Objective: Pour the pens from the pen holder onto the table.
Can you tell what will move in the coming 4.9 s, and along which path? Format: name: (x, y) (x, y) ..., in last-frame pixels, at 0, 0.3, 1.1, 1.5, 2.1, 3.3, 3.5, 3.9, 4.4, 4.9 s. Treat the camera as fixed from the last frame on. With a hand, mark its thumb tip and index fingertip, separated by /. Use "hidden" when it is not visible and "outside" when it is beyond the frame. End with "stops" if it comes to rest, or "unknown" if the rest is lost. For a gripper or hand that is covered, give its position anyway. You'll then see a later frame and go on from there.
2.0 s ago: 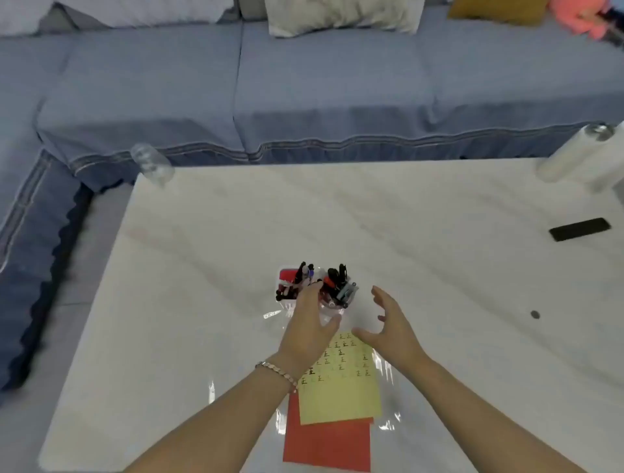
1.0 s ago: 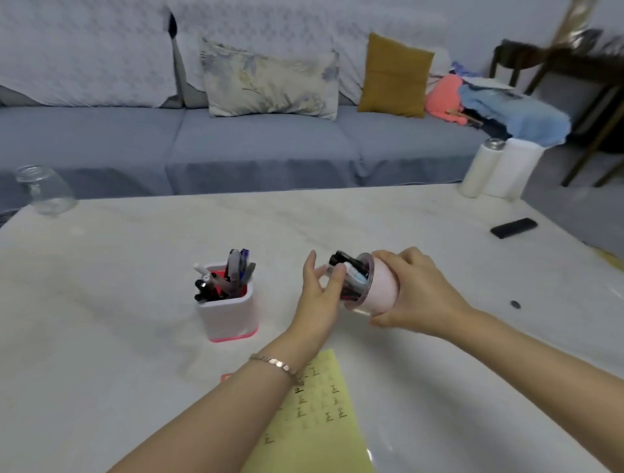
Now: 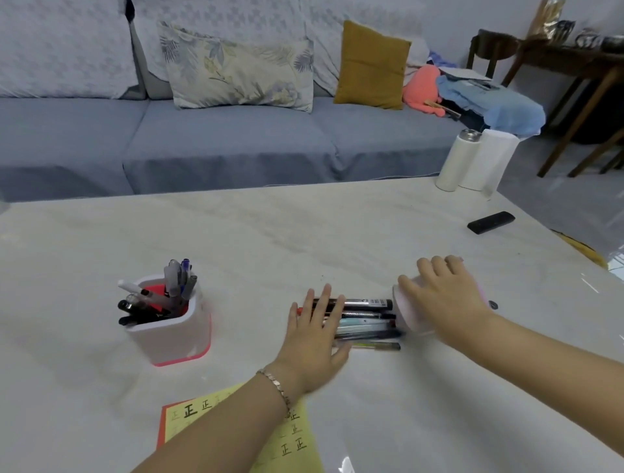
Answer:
round pink pen holder: (417, 306) (427, 300) (246, 303) stops
square white and red pen holder: (171, 324) (171, 324) (178, 321) (146, 338) (393, 327) (415, 302) (355, 334) (190, 356) (167, 328) (165, 330)
bunch of pens with black marker and light blue pen: (353, 322) (355, 319) (340, 353) stops
bunch of black, blue and peach pens: (162, 293) (162, 293) (162, 293) (132, 299) (340, 313) (346, 300) stops
left hand: (353, 339)/(342, 293) (360, 330)/(357, 298) (191, 327)/(149, 276) (178, 330)/(119, 307) (346, 344)/(313, 304) (346, 305)/(332, 271) (372, 358)/(337, 293) (238, 397)/(152, 322) (193, 336)/(133, 295) (257, 398)/(270, 398)
right hand: (423, 297)/(401, 268) (424, 333)/(414, 264) (222, 326)/(256, 272) (239, 367)/(266, 288) (375, 369)/(361, 292) (410, 342)/(412, 259) (358, 390)/(363, 289) (246, 423)/(248, 320) (349, 350)/(337, 336) (350, 346)/(342, 341)

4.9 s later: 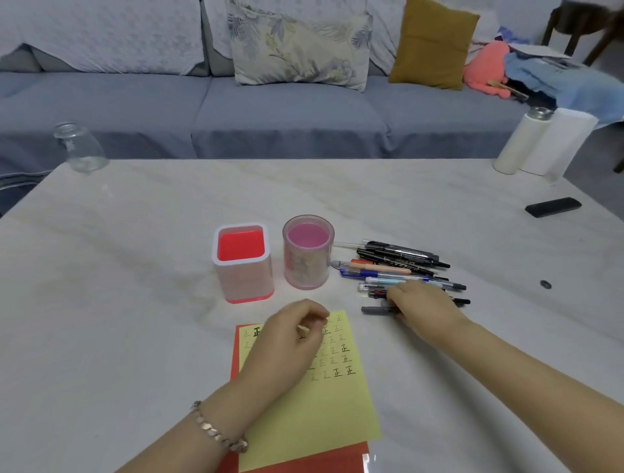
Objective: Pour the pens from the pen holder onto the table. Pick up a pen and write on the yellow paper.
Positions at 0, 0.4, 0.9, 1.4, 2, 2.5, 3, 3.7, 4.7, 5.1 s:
gray felt-tip pen: (400, 310) (400, 300) (350, 345) (313, 355) (319, 325) (304, 417) (310, 386) (290, 349) (287, 358) (292, 358)
yellow paper with characters: (307, 388) (307, 388) (307, 388) (307, 388) (307, 388) (307, 381) (317, 355) stops
left hand: (320, 321)/(333, 319) (373, 321)/(391, 328) (318, 321)/(319, 288) (302, 345)/(310, 329) (318, 352)/(319, 358) (199, 350)/(214, 326) (285, 405)/(271, 345) (283, 402)/(275, 352) stops
right hand: (398, 300)/(390, 295) (392, 287)/(383, 275) (343, 325)/(338, 342) (328, 376)/(305, 337) (308, 312)/(331, 341) (277, 429)/(288, 394) (297, 390)/(298, 358) (286, 327)/(294, 365) (290, 344)/(295, 375) (293, 344)/(299, 375)

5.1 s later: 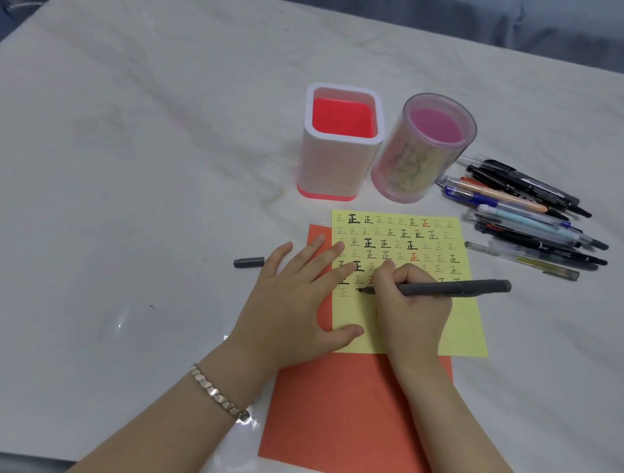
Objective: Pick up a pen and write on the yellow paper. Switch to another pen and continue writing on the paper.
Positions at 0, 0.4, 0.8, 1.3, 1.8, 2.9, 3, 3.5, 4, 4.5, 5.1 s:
gray felt-tip pen: (436, 289) (437, 289) (433, 289) (434, 289) (468, 289) (573, 308) (581, 310) (556, 315) (535, 296) (294, 233) (291, 197)
gray pen cap: (249, 262) (249, 262) (249, 262) (249, 262) (249, 262) (431, 293) (441, 301) (453, 315) (471, 309) (344, 243) (246, 192)
clear gold gel pen: (522, 260) (522, 260) (522, 260) (522, 260) (522, 260) (522, 260) (522, 260) (522, 260) (522, 260) (527, 263) (536, 264)
left hand: (363, 326)/(354, 265) (362, 326)/(353, 266) (363, 325)/(354, 265) (361, 325)/(352, 266) (360, 329)/(352, 268) (416, 295)/(437, 281) (428, 304)/(443, 292) (452, 318)/(475, 311) (480, 308)/(480, 326) (251, 253)/(252, 250) (498, 295)/(475, 288)
right hand: (383, 263)/(391, 301) (385, 268)/(393, 303) (379, 265)/(389, 302) (384, 271)/(395, 304) (414, 253)/(411, 292) (582, 262)/(497, 287) (591, 264)/(501, 290) (553, 262)/(495, 313) (470, 280)/(467, 300) (495, 244)/(494, 252) (473, 231)/(484, 265)

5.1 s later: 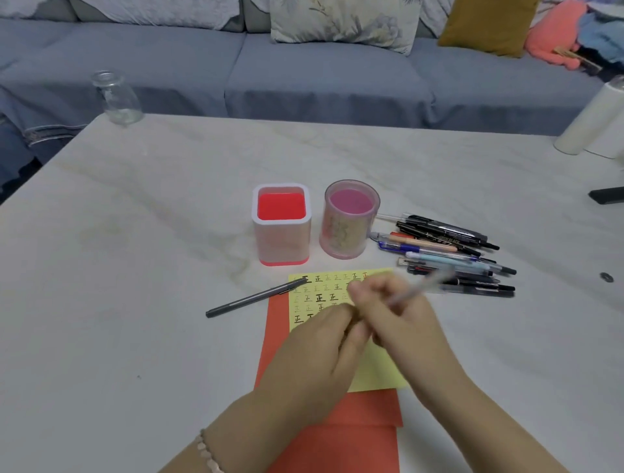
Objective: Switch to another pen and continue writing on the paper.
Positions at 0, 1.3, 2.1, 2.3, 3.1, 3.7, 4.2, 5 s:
clear gold gel pen: (405, 295) (436, 332) (388, 326) (381, 330) (384, 330) (383, 350) (425, 351) (405, 347)
clear pen cap with silver clip: hidden (245, 297) (245, 297) (245, 297) (245, 297) (245, 297) (245, 297) (256, 305)
left hand: (372, 320)/(376, 319) (292, 321)/(285, 291) (328, 365)/(313, 319) (328, 363)/(313, 318) (327, 363)/(312, 317) (338, 375)/(320, 322) (338, 375)/(318, 322) (257, 300)/(254, 300)
right hand: (345, 280)/(364, 301) (401, 299)/(393, 330) (349, 303)/(358, 338) (341, 309)/(353, 340) (343, 316)/(354, 340) (338, 346)/(334, 353) (374, 346)/(374, 351) (354, 335)/(355, 334)

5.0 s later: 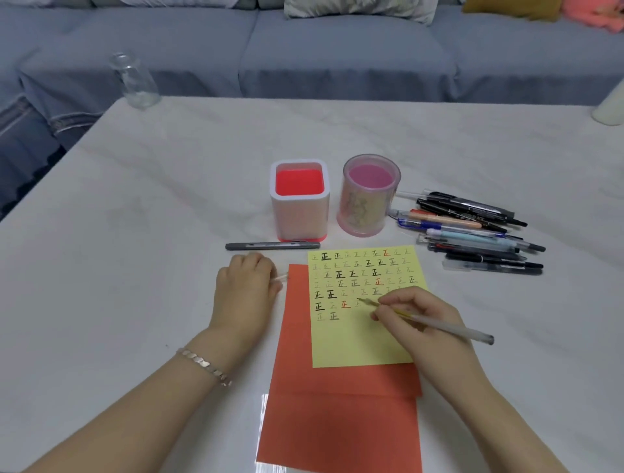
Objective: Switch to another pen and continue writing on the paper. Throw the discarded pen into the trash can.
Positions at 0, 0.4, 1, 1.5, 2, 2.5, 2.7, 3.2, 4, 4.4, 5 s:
clear gold gel pen: (427, 321) (455, 300) (439, 319) (397, 289) outside outside outside hidden hidden hidden hidden
clear pen cap with silver clip: (277, 279) (329, 292) (349, 316) hidden hidden hidden hidden hidden hidden hidden hidden
black gel pen: (495, 268) (495, 268) (495, 268) (495, 268) (495, 268) (495, 268) (495, 268) (495, 268) (488, 268) (464, 273) (440, 269)
translucent pen cap: (457, 264) (457, 264) (457, 264) (457, 264) (457, 264) (457, 264) (457, 264) (457, 264) (457, 264) (403, 262) (350, 274)
left hand: (277, 276)/(274, 276) (336, 300)/(331, 291) (365, 315)/(361, 314) (346, 313)/(334, 318) outside outside outside (162, 337)/(176, 335) (336, 280)/(342, 283) (421, 273)/(423, 222) (399, 299)/(401, 293)
right hand: (375, 308)/(376, 307) (458, 263)/(392, 282) (431, 274)/(395, 315) (346, 267)/(370, 300) outside outside outside (225, 346)/(228, 358) (490, 264)/(486, 253) (451, 275)/(435, 264) (387, 247)/(403, 292)

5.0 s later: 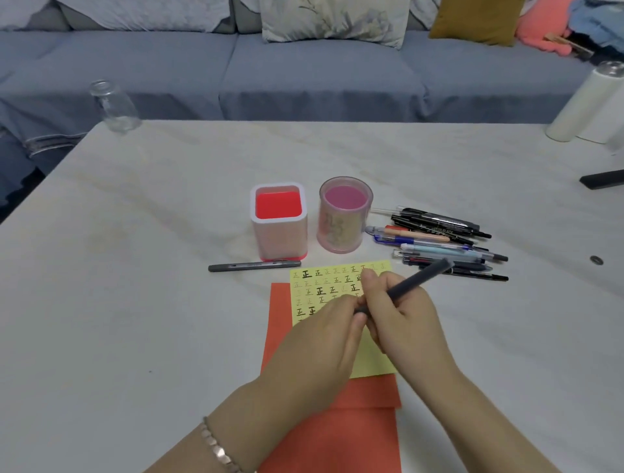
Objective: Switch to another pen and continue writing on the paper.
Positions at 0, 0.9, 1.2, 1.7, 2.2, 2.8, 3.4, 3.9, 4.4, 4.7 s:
black gel pen: (402, 288) (416, 322) (380, 310) (352, 314) (348, 316) (352, 316) (352, 316) (350, 316) (349, 317) (361, 317)
translucent pen cap: (327, 292) (255, 312) stops
left hand: (368, 316)/(373, 308) (316, 329)/(310, 297) (328, 350)/(314, 314) (328, 351)/(316, 309) stops
right hand: (358, 267)/(373, 308) (390, 299)/(374, 308) (355, 284)/(353, 312) (344, 302)/(349, 330) (339, 306)/(346, 332) (342, 306)/(350, 331) (342, 306)/(350, 331) (339, 307)/(348, 331) (339, 310)/(348, 333) (349, 305)/(354, 331)

